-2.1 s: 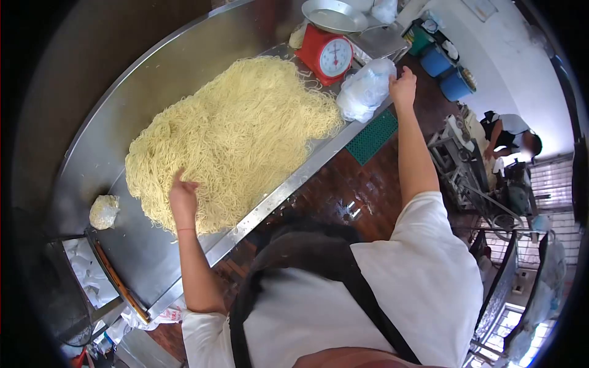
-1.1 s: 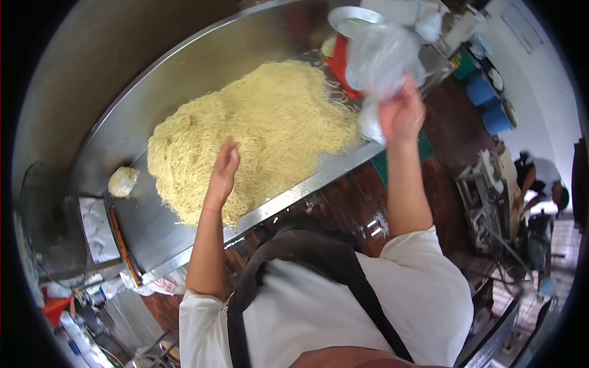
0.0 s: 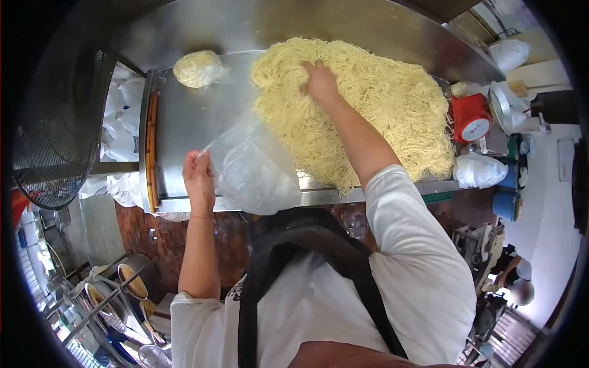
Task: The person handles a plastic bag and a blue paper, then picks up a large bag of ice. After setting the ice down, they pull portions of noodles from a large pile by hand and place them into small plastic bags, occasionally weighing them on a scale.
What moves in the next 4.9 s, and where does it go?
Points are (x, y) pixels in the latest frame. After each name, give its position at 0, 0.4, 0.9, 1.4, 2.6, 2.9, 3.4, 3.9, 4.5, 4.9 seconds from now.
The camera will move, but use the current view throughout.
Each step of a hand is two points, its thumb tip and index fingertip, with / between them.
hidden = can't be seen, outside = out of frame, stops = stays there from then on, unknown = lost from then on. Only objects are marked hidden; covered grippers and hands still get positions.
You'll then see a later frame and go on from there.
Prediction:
clear plastic bag: (253, 168) (226, 133) (304, 23) (234, 140) (218, 150) (230, 150) (227, 140) (230, 133) (252, 148) (246, 136)
portion of yellow noodles: (308, 85) (366, 16) (301, 88) (242, 149) (217, 151) (235, 139) (240, 125) (228, 130) hidden hidden
left hand: (206, 151)/(203, 157) (173, 111)/(180, 120) (274, 58)/(280, 52) (219, 150)/(218, 149) (243, 147)/(241, 135) (227, 148)/(224, 130) (222, 133)/(220, 115) (247, 158)/(236, 142) (234, 127)/(237, 127) (229, 113)/(231, 115)
right hand: (307, 89)/(309, 62) outside (290, 45)/(282, 35) (258, 140)/(246, 129) (272, 148)/(259, 136) (257, 130)/(246, 116) (364, 67)/(364, 50) (299, 121)/(283, 114) (246, 136)/(241, 125) (256, 134)/(252, 120)

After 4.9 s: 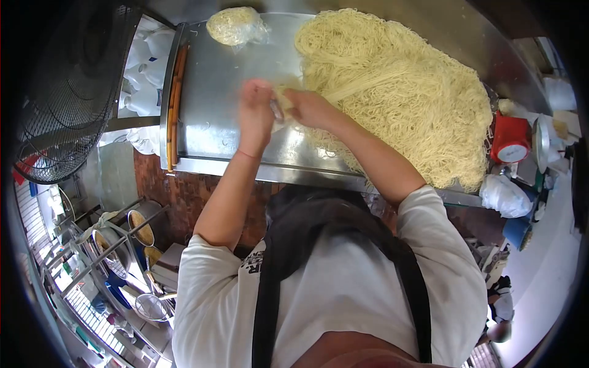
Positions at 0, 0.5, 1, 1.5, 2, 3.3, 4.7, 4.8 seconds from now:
clear plastic bag: (281, 112) (294, 103) (280, 132) (265, 119) (248, 119) (513, 159) (552, 172) (552, 172)
left hand: (265, 84)/(267, 86) (297, 101)/(293, 82) (288, 114)/(287, 100) (255, 115)/(255, 100) (226, 127)/(228, 130) (557, 143)/(549, 143) (564, 172)/(563, 150) (564, 173)/(563, 152)
right hand: (292, 107)/(289, 92) (312, 111)/(308, 88) (317, 74)/(316, 63) (399, 26)/(402, 27) (273, 121)/(262, 107) (548, 180)/(547, 170) (502, 234)/(505, 228) (502, 235)/(505, 229)

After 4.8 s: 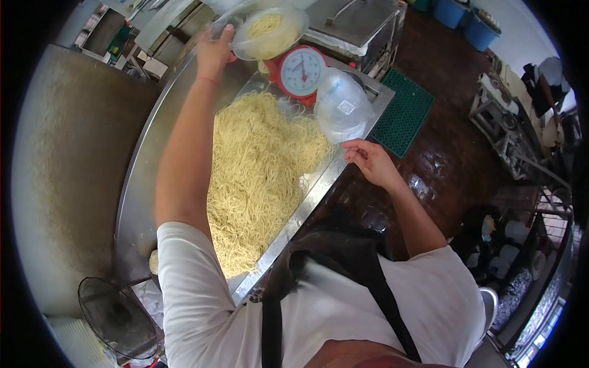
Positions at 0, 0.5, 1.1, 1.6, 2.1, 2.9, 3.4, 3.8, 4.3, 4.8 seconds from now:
clear plastic bag: (267, 32) (197, 88) (169, 291) (170, 280) stops
clear plastic bag: hidden hidden hidden hidden hidden (261, 117) (187, 301) stops
portion of yellow noodles: hidden hidden hidden hidden hidden hidden hidden hidden (127, 266) (188, 238)
left hand: (232, 27)/(218, 30) (112, 101)/(127, 90) (131, 293)/(131, 289) (145, 279)/(142, 275) (188, 279)/(188, 272) (189, 286)/(195, 280) (179, 294)/(179, 282) (174, 304)/(171, 304) stops
right hand: (353, 155)/(345, 147) (316, 170)/(312, 164) (243, 209)/(242, 201) (335, 137)/(346, 115) (356, 97)/(361, 87) (262, 147)/(262, 134) (183, 296)/(189, 293) (188, 237)/(175, 230) (109, 254)/(101, 247) (189, 238)/(181, 232)

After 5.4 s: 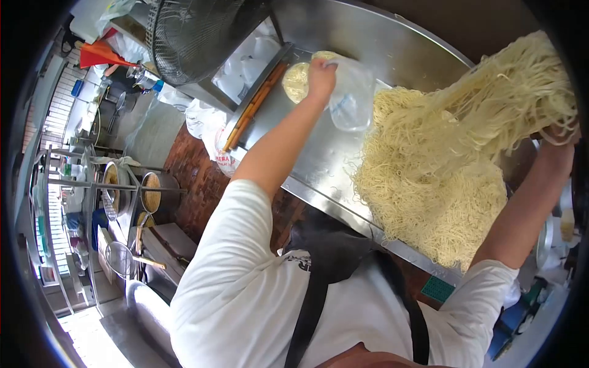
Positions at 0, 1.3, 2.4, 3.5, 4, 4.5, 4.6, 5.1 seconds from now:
clear plastic bag: (351, 94) (357, 116) (334, 149) (307, 148) (327, 140) (331, 149) (339, 146) (331, 162)
portion of yellow noodles: (502, 97) (355, 111) (330, 146) (311, 147) hidden hidden hidden hidden
left hand: (333, 64)/(328, 63) (352, 150)/(345, 137) (352, 171)/(349, 170) (326, 130)/(333, 116) (332, 163)/(334, 145) (354, 159)/(352, 159) (347, 147)/(345, 146) (344, 154)/(346, 146)
right hand: (518, 135)/(523, 125) (347, 142)/(347, 120) (352, 159)/(354, 145) (420, 153)/(422, 146) (437, 144)/(433, 136) (331, 147)/(329, 145) (337, 152)/(332, 144) (373, 175)/(378, 151)

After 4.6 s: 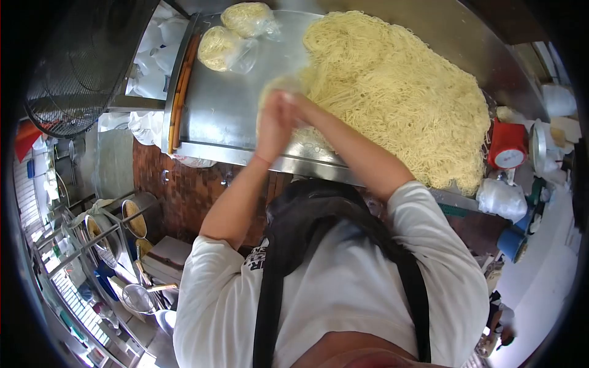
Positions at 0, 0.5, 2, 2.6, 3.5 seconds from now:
clear plastic bag: (279, 101) (279, 120) (265, 103) (294, 108) (294, 111)
left hand: (286, 101)/(284, 101) (290, 106)/(289, 97) (284, 108)/(277, 103) (264, 81)/(269, 86) (289, 118)/(286, 103)
right hand: (281, 108)/(273, 101) (330, 120)/(327, 91) (304, 103)/(301, 92) (323, 112)/(321, 96) (507, 38)/(500, 32)

